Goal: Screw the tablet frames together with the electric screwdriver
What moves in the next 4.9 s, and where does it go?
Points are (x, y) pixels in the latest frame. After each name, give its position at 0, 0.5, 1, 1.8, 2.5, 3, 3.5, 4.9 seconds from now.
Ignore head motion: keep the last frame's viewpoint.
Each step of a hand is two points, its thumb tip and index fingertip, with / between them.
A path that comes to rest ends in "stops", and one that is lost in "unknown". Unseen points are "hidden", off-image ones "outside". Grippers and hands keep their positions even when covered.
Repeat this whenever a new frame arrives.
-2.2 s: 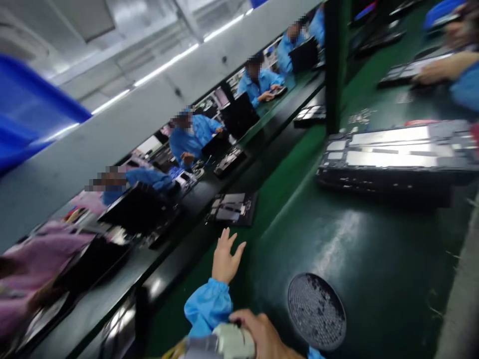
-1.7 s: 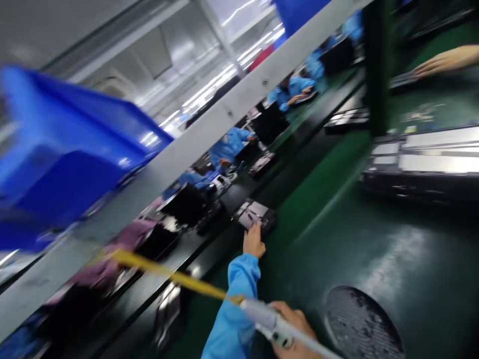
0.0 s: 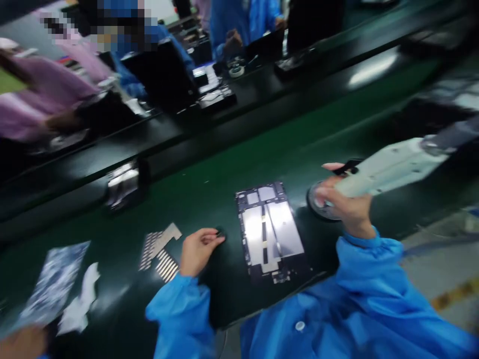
white electric screwdriver: (385, 170) (365, 157) (350, 158) (362, 163) (249, 194) (247, 200) (243, 205) (347, 148)
small metal bracket: (222, 234) (223, 235) (283, 244) (248, 236) hidden hidden hidden hidden
left hand: (225, 237)/(218, 236) (223, 239)/(218, 241) (275, 250)/(276, 248) (248, 234)/(247, 236) (251, 226)/(245, 221) (248, 224)/(243, 222) (249, 222)/(243, 221) (253, 217)/(243, 220)
right hand: (316, 186)/(327, 168) (323, 169)/(331, 163) (319, 171)/(325, 164) (301, 187)/(308, 169) (224, 220)/(232, 221) (223, 223)/(225, 213) (224, 224)/(229, 213) (313, 159)/(321, 154)

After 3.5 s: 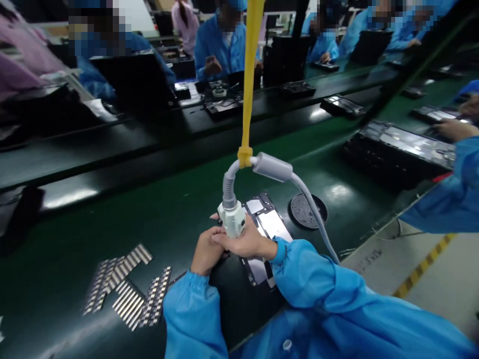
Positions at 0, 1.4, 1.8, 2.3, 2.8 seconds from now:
white electric screwdriver: (233, 218) (321, 166) (305, 169) (254, 196) (239, 199)
black tablet frame with silver panels: (262, 237) (268, 242) (266, 246) (259, 254) (259, 250)
left hand: (236, 237)/(229, 237) (240, 231)/(229, 236) (241, 233)/(236, 233) (242, 238)/(241, 242) (232, 232)/(230, 238)
right hand: (213, 240)/(217, 227) (296, 175)/(301, 170) (262, 191)/(268, 176) (220, 222)/(225, 205) (212, 225)/(217, 210)

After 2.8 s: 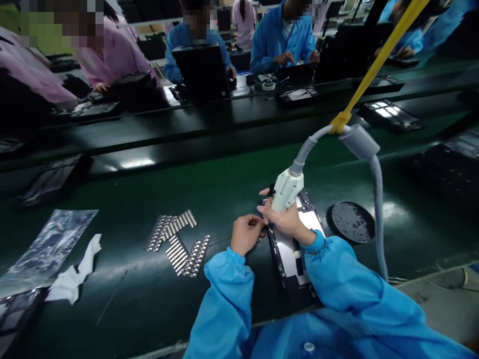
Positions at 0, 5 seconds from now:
white electric screwdriver: (287, 189) (338, 188)
black tablet frame with silver panels: (295, 244) (196, 140)
left hand: (268, 221)/(264, 225) (229, 253)/(221, 234)
right hand: (258, 208)/(263, 195) (320, 196)/(327, 178)

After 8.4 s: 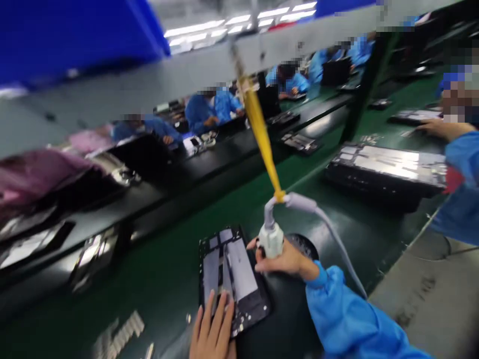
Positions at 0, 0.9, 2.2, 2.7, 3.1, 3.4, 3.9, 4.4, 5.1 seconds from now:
white electric screwdriver: (271, 240) (272, 246) (275, 241) (274, 237) (294, 216) (294, 212) (286, 212) (300, 213) (246, 264)
right hand: (255, 273)/(248, 250) (253, 273)/(250, 251) (253, 266)/(255, 249) (255, 262)/(255, 244) (270, 233)/(275, 225) (271, 226)/(278, 221) (267, 226)/(273, 220) (269, 229)/(273, 218) (209, 301)/(213, 278)

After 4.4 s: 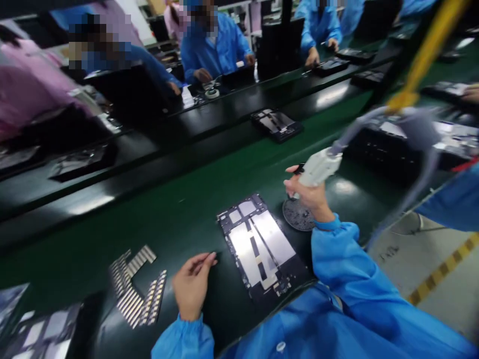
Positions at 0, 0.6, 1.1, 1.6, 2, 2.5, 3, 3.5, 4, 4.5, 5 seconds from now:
white electric screwdriver: (318, 169) (263, 207) (220, 218) (215, 238) (295, 187) (302, 167) (303, 167) (230, 198) (234, 196) (221, 208) (217, 216)
black tablet frame with silver panels: (260, 247) (254, 253) (254, 251) (255, 250) (254, 248) (257, 249) (257, 248) (254, 256) (257, 255) (257, 256) (253, 260)
left hand: (213, 256)/(207, 257) (228, 243)/(226, 243) (229, 246)/(221, 239) (226, 241)/(220, 237) (232, 242)/(220, 238) (230, 243)/(219, 242) (222, 236)/(219, 241) (222, 237)/(221, 240) (224, 238)/(223, 242) (223, 238)/(223, 243) (246, 286)/(253, 283)
right hand: (282, 183)/(286, 174) (223, 236)/(225, 219) (195, 249)/(201, 240) (197, 258)/(204, 250) (254, 207)/(260, 197) (279, 177)/(283, 172) (280, 176)/(283, 170) (206, 224)/(208, 213) (208, 220)/(210, 208) (198, 232)/(200, 219) (195, 241)/(198, 234)

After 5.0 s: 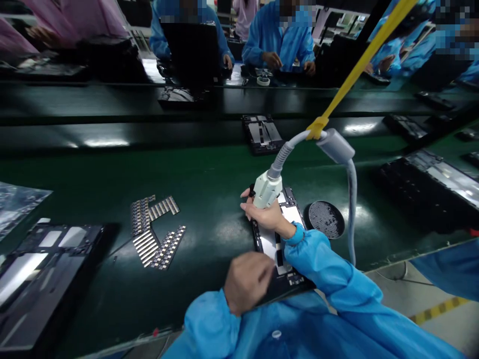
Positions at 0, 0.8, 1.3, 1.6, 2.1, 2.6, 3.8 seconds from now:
white electric screwdriver: (266, 190) (302, 195) (282, 200) (278, 197) (309, 190) (322, 189) (322, 190)
black tablet frame with silver panels: (281, 242) (204, 152) (174, 141) stops
black tablet frame with silver panels: (263, 133) (263, 133) (253, 127) (248, 124) (249, 195) (263, 235) (259, 236)
strip of small metal brackets: (168, 247) (168, 247) (168, 247) (168, 247) (168, 247) (168, 247) (200, 234)
left hand: (270, 263)/(276, 263) (208, 168)/(207, 164) unknown
right hand: (241, 205)/(243, 200) (279, 206)/(280, 194) (269, 207)/(272, 198) (268, 206)/(270, 198) (290, 193)/(290, 187) (291, 200)/(296, 189) (293, 197)/(296, 189)

